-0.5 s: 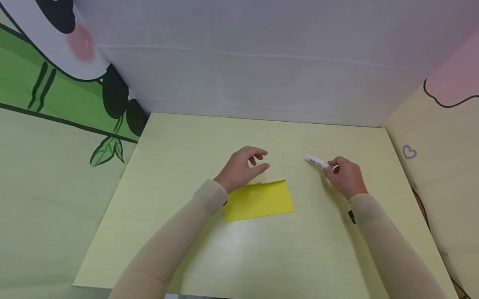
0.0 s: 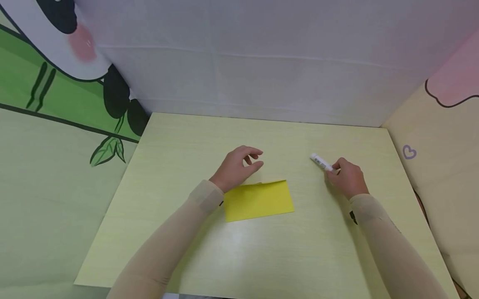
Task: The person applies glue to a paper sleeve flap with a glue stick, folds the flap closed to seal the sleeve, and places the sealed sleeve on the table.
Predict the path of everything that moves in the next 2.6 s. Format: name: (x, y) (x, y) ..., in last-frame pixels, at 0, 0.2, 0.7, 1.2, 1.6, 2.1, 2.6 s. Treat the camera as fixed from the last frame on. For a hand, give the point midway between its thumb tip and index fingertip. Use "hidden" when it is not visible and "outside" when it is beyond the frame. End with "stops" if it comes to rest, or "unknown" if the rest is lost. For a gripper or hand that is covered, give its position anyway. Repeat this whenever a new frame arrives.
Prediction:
white glue stick: (323, 163) (323, 164) (324, 165) (325, 160) (330, 155) stops
translucent glue stick cap: (331, 170) (332, 171) (332, 173) (335, 168) (338, 163) stops
left hand: (257, 159) (254, 159) (230, 169) (224, 185) stops
right hand: (322, 171) (323, 171) (323, 175) (320, 164) (289, 165) (253, 184) (247, 192)

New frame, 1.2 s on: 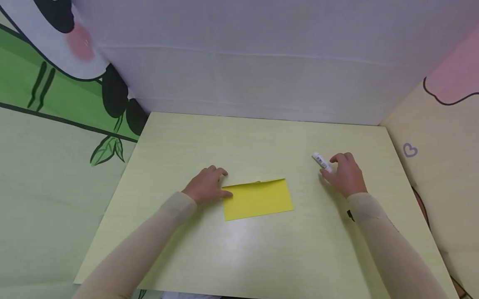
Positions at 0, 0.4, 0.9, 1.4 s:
right hand: (318, 167) (287, 167) (252, 185) (246, 193)

